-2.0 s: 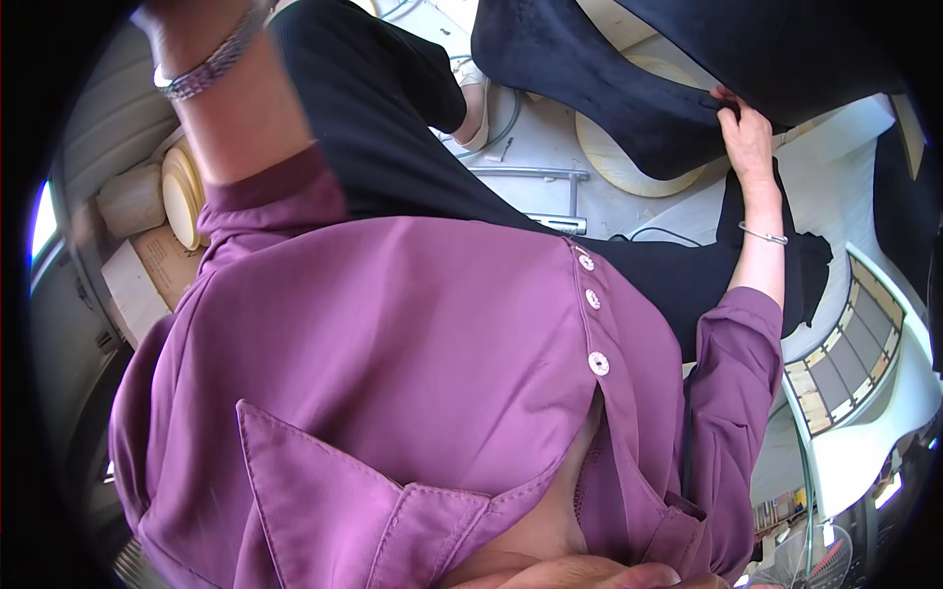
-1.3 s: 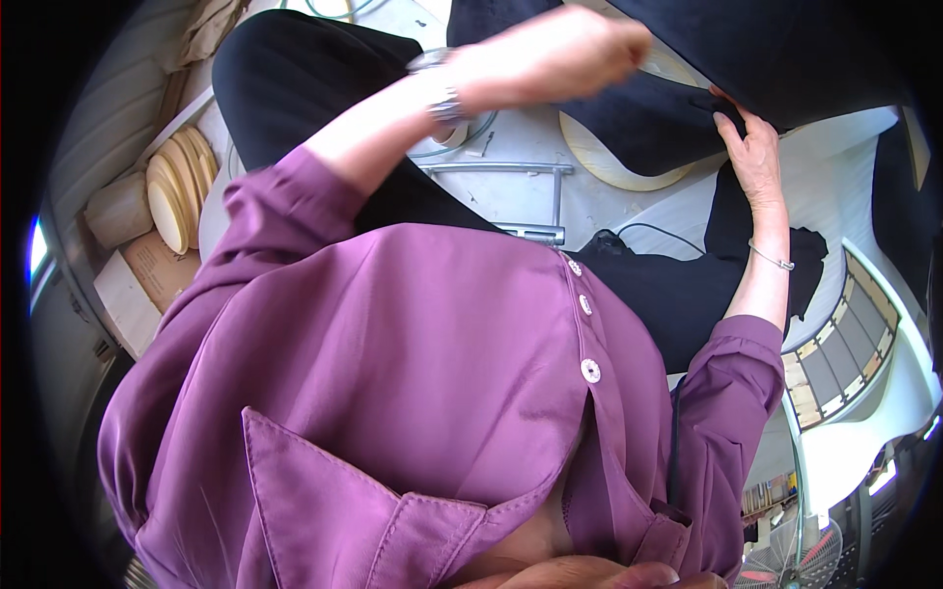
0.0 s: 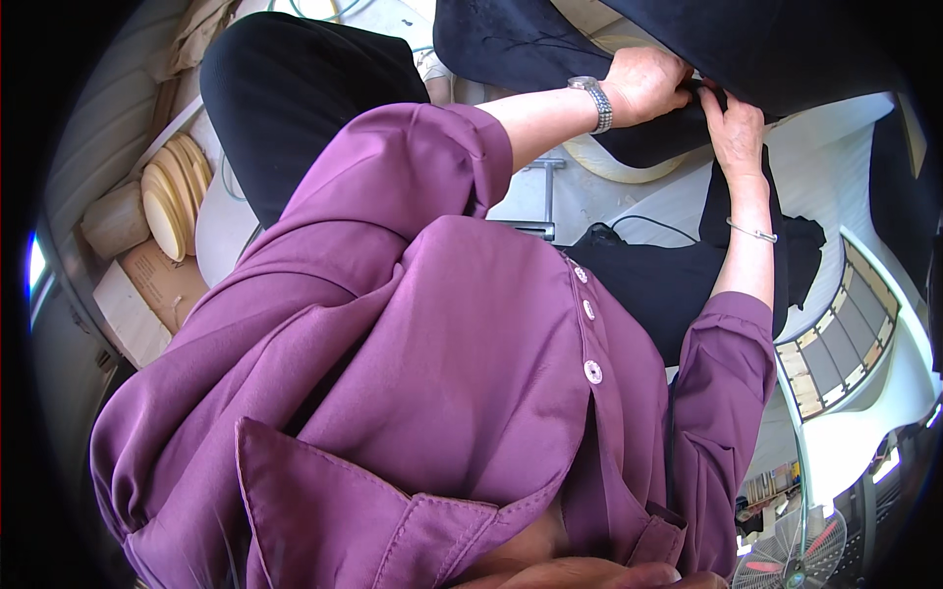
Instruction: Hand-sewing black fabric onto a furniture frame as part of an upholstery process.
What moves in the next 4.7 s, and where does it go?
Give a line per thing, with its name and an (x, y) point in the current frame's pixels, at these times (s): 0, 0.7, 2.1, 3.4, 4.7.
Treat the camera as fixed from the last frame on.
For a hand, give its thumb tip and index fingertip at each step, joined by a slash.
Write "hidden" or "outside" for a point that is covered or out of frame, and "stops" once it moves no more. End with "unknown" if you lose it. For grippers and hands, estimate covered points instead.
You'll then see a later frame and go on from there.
left hand: (684, 96)/(677, 83) (686, 91)/(688, 84) (692, 101)/(701, 96) (694, 92)/(690, 83) (696, 97)/(696, 95)

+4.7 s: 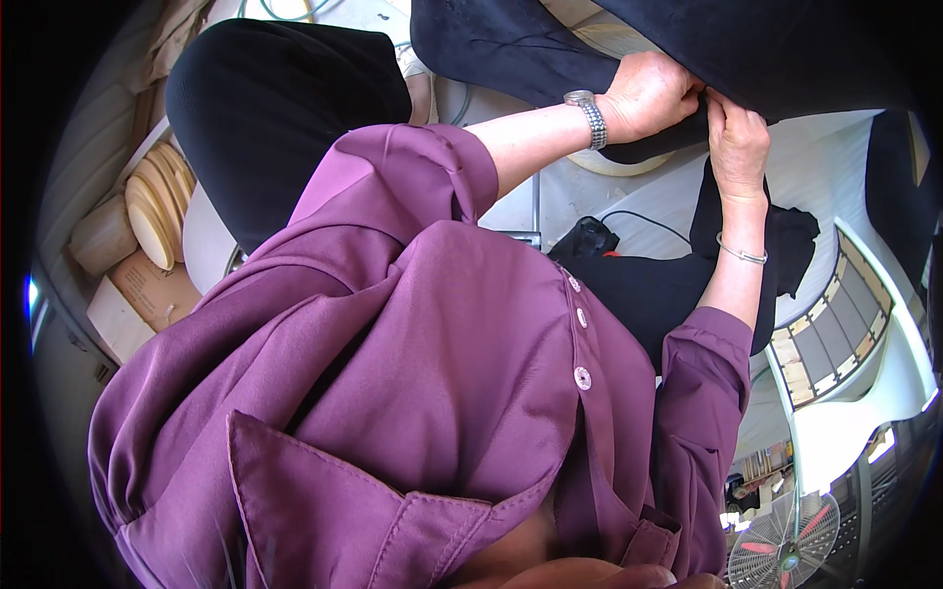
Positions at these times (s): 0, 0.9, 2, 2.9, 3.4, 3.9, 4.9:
black fabric-covered chair frame: (707, 44) (717, 43) (743, 66) (738, 65) (731, 61) (724, 56) (741, 64)
sewing needle with black thread: hidden hidden (657, 118) (666, 78) (667, 92) (679, 95) (701, 101)
left hand: (694, 98)/(694, 95) (693, 108)/(698, 103) (646, 122)/(655, 103) (661, 73)/(660, 71) (658, 85)/(662, 81) (660, 87)/(660, 82) (664, 81)/(682, 79)
right hand: (709, 98)/(710, 88) (705, 102)/(713, 84) (714, 109)/(709, 101) (695, 99)/(706, 102) (691, 99)/(706, 100) (688, 99)/(707, 99) (707, 100)/(710, 97)

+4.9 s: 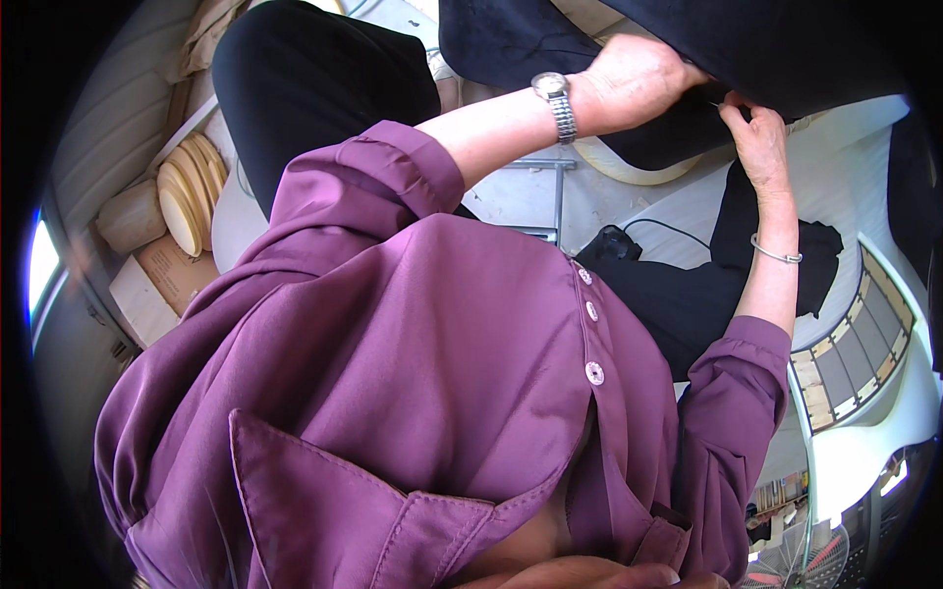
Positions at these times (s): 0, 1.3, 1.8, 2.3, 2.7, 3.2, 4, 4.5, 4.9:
black fabric-covered chair frame: (729, 41) (718, 42) (709, 41) (702, 31) (686, 1) (686, 1) hidden hidden (625, 121)
sewing needle with black thread: (716, 105) hidden hidden hidden (636, 104) (652, 87) hidden hidden hidden
right hand: (721, 102)/(725, 100) (724, 97)/(728, 104) (731, 104)/(730, 96) (740, 104)/(731, 101) (779, 137)/(782, 126) (686, 136)/(690, 130) (855, 104)/(834, 89) unknown

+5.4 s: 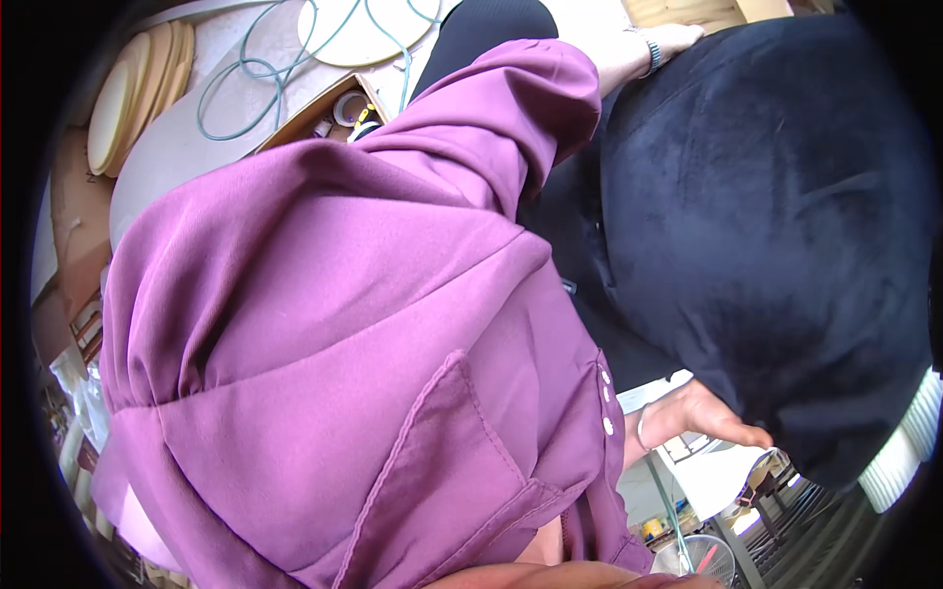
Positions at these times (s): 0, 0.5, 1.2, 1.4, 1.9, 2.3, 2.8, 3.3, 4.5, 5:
black fabric-covered chair frame: (737, 236) (730, 222) (741, 255) (738, 251) (763, 237) (765, 212) (764, 207) (775, 195) (740, 263) (742, 312)
left hand: (704, 30)/(707, 39) outside/(728, 8) (741, 22)/(742, 41) outside/(733, 15) (734, 1)/(692, 11) (719, 215)/(718, 194) (679, 190)/(686, 177) (684, 217)/(692, 209) (674, 197)/(682, 189) (690, 196)/(701, 185)
right hand: (773, 438)/(797, 389) (867, 353)/(861, 327) (872, 404)/(874, 361) (876, 428)/(882, 383) (912, 370)/(905, 340) (903, 323)/(896, 300) (913, 331)/(910, 322) unknown

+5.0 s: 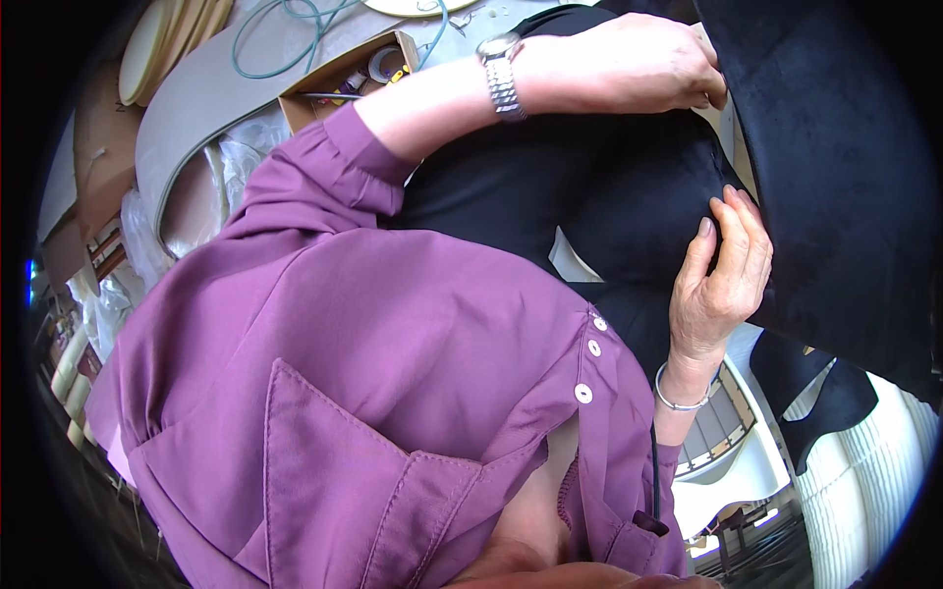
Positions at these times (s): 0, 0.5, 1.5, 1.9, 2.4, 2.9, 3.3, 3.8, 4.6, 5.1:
black fabric-covered chair frame: (796, 184) (766, 203) (790, 222) (735, 281) (669, 200) (678, 77) (688, 68) (704, 70) (714, 74) (723, 117)
left hand: (707, 105)/(720, 97) (696, 156)/(698, 146) (711, 180)/(727, 174) (695, 158)/(705, 156) (624, 71)/(625, 73) (597, 36)/(600, 35) (599, 46)/(605, 48) (597, 34)/(601, 36) (600, 41)/(604, 43) (624, 66)/(638, 63)
right hand: (714, 221)/(715, 199) (661, 199)/(702, 169) (723, 191)/(728, 186) (699, 379)/(695, 377) (607, 361)/(590, 371) (581, 220)/(564, 231) (584, 244)/(564, 247) (596, 279)/(578, 278) (590, 306)/(576, 304) (617, 388)/(606, 387)

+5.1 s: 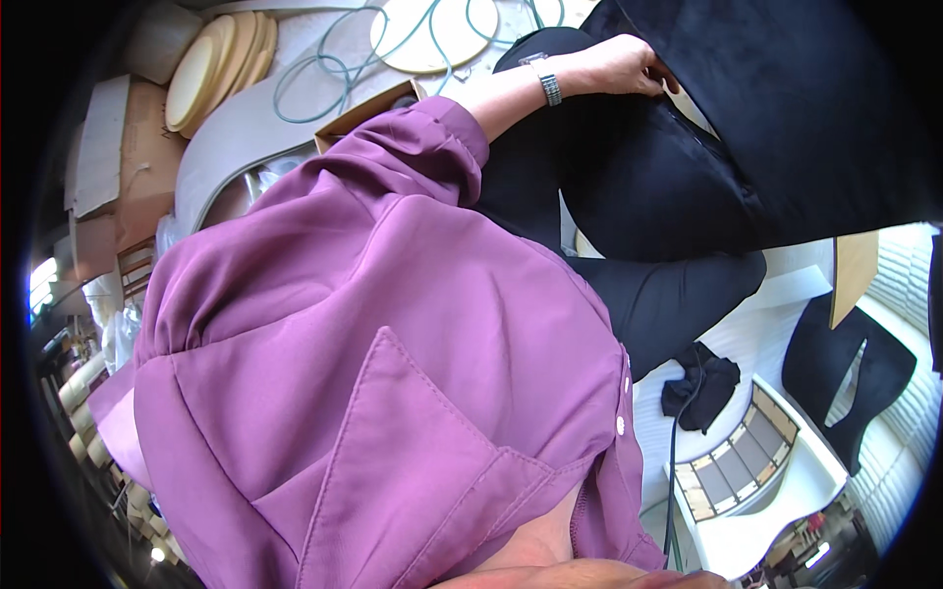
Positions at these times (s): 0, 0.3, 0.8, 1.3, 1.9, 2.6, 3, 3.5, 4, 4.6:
black fabric-covered chair frame: (759, 133) (757, 136) (749, 145) (745, 160) (751, 161) (757, 164) (754, 161) (757, 165) (759, 171) (748, 166)
left hand: (660, 90)/(673, 88) (654, 77)/(668, 76) (676, 131)/(687, 129) (688, 148)/(694, 142) (683, 162)/(695, 156) (703, 158)/(711, 156) (709, 155)/(717, 148) (689, 154)/(695, 154) (699, 185)/(708, 171) (672, 161)/(686, 153)
right hand: (664, 445)/(652, 444) (764, 375)/(754, 374) (677, 142)/(694, 125) (679, 156)/(691, 151) (692, 165)/(699, 160) (705, 165)/(712, 156) (702, 163)/(710, 156) (704, 172)/(712, 165) (705, 176)/(712, 168) (695, 180)/(699, 172)

